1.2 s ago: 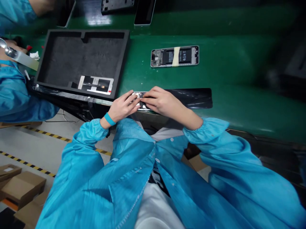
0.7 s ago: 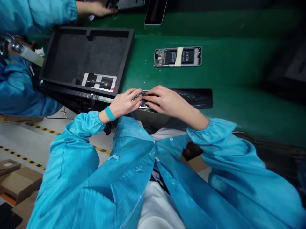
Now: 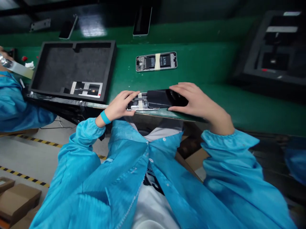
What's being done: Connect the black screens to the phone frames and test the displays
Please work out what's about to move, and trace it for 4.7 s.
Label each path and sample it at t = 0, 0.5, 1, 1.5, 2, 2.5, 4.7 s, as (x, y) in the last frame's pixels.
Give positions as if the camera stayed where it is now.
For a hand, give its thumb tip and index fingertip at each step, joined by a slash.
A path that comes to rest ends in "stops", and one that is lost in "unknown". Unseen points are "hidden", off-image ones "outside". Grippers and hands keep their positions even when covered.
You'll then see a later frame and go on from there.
black phone screen: (167, 99) (167, 99) (170, 98) (170, 98) (170, 98) (170, 98) (86, 87)
black phone screen: (274, 51) (274, 51) (274, 51) (274, 51) (274, 51) (274, 51) (283, 38)
open phone frame with taped battery: (143, 102) (144, 101) (138, 101) (138, 101) (143, 101) (143, 100) (137, 104)
left hand: (134, 111)/(140, 92) (135, 111)/(137, 91) (127, 112)/(130, 99) (125, 110)/(129, 100) (129, 111)/(135, 94) (133, 111)/(138, 92) (96, 86)/(93, 85)
right hand: (169, 110)/(167, 88) (168, 112)/(168, 92) (196, 109)/(206, 92) (191, 109)/(202, 90) (191, 109)/(200, 90) (188, 112)/(199, 89) (247, 50)/(276, 36)

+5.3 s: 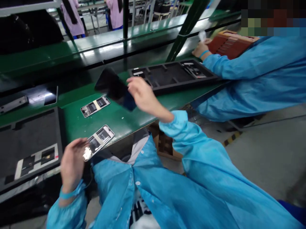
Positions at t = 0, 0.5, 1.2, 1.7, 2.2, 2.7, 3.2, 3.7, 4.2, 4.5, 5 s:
black phone screen: (116, 89) (109, 149) (118, 124) (114, 128) (113, 128) (113, 128) (114, 128) (114, 128) (113, 128) (114, 127) (111, 128)
left hand: (73, 147)/(82, 139) (101, 135)/(113, 139) (87, 142)/(87, 141) (85, 141)/(86, 141) (91, 155)/(87, 146) (92, 156)/(91, 146) (90, 155)/(91, 146) (89, 155)/(90, 146) (90, 155)/(92, 146) (92, 153)/(92, 145) (99, 152)/(91, 136)
right hand: (131, 86)/(126, 89) (109, 140)/(109, 141) (117, 118)/(119, 119) (94, 143)/(92, 142) (95, 144)/(93, 144) (95, 144)/(94, 144) (95, 144)/(92, 144) (94, 145)/(93, 144) (94, 145)/(93, 144) (94, 145)/(93, 144) (107, 142)/(97, 127)

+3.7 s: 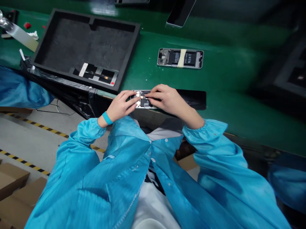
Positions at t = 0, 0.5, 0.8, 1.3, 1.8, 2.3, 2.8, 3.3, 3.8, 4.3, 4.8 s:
left hand: (135, 104)/(141, 97) (135, 105)/(140, 98) (138, 105)/(141, 97) (144, 109)/(149, 89) (145, 109)/(154, 85) (146, 108)/(150, 87) (145, 108)/(152, 87) (146, 108)/(153, 87) (144, 108)/(153, 87) (144, 108)/(150, 89) (144, 108)/(149, 91)
right hand: (147, 99)/(144, 97) (148, 100)/(144, 97) (147, 99)/(143, 97) (164, 108)/(163, 84) (174, 111)/(184, 85) (205, 112)/(218, 101) (209, 113)/(221, 99) (218, 115)/(217, 105) (233, 113)/(226, 107) (233, 113)/(225, 108) (231, 114)/(229, 108)

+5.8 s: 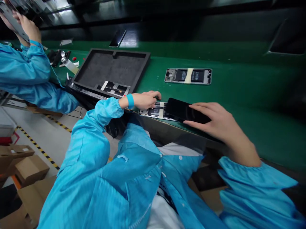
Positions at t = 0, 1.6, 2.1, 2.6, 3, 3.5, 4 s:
black phone screen: (188, 113) (115, 89) stops
black phone screen: outside outside outside outside (178, 125) (190, 114) (186, 112)
left hand: (154, 107)/(150, 108) (121, 87)/(118, 86) (123, 86)/(120, 85) (145, 97)/(148, 97) (178, 107)/(181, 102) (159, 100)/(158, 96) (156, 102)/(158, 94)
right hand: (185, 120)/(189, 107) outside outside outside (195, 117)/(188, 118) (195, 107)/(193, 108) (171, 104)/(171, 97)

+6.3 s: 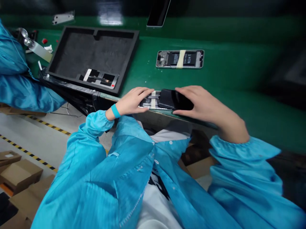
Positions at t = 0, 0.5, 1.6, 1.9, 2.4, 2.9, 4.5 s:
black phone screen: (178, 101) (178, 101) (181, 102) (181, 102) (181, 102) (181, 102) (100, 78)
left hand: (147, 110)/(154, 91) (143, 108)/(153, 89) (144, 107)/(152, 92) (144, 108)/(152, 92) (143, 107)/(151, 91) (144, 108)/(146, 96) (107, 73)/(103, 74)
right hand: (173, 111)/(172, 89) (176, 112)/(175, 88) (220, 116)/(235, 99) (220, 115)/(232, 102) (221, 114)/(232, 103) (217, 115)/(228, 101) unknown

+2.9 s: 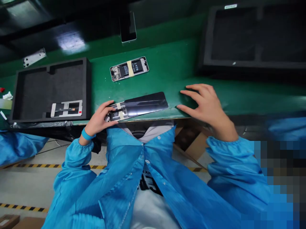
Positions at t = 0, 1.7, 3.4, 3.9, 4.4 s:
black phone screen: (146, 104) (70, 108) stops
stack of phone screens: hidden outside outside (232, 33) (229, 31)
left hand: (118, 122)/(115, 111) (74, 101)/(73, 102) stops
right hand: (175, 107)/(179, 92) outside outside (219, 32)/(245, 21) (232, 18)/outside

